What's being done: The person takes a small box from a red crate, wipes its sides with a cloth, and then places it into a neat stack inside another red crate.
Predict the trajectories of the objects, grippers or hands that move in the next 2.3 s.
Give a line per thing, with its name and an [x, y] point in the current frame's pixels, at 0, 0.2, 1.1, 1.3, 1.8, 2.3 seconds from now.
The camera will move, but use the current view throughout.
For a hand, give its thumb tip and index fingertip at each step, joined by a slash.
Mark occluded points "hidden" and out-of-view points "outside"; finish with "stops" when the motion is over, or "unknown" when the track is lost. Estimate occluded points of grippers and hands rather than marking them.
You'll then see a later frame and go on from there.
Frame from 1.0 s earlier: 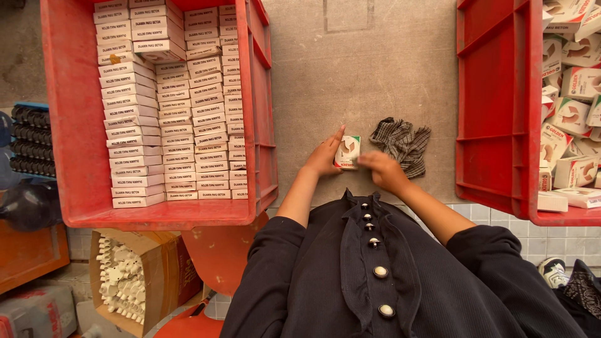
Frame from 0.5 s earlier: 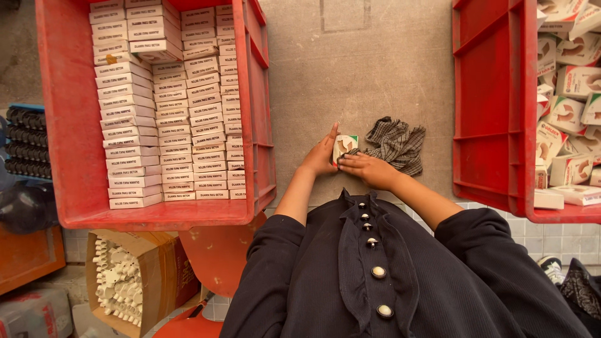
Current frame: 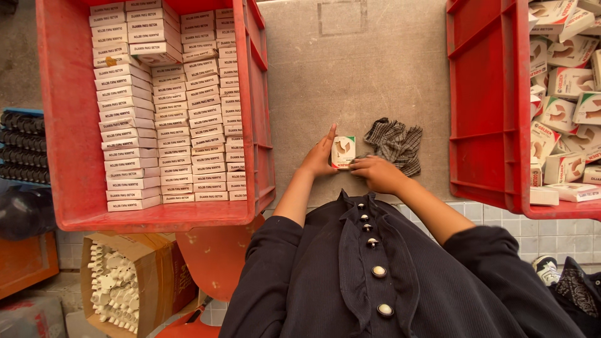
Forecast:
small white box with green and red print: [344, 152] [335, 140] [144, 82] [140, 71] [141, 66] [156, 69]
dark striped cloth: [393, 146] [392, 146] [359, 140] stops
left hand: [337, 174]/[334, 124] [339, 162]/[312, 118] [163, 91]/[136, 90] [155, 65]/[138, 73] [145, 67]/[141, 76] [153, 74]/[160, 82]
right hand: [367, 174]/[350, 173] [370, 168]/[365, 155] [143, 69]/[171, 67] [130, 47]/[156, 55] [141, 57]/[172, 59] [153, 52]/[183, 58]

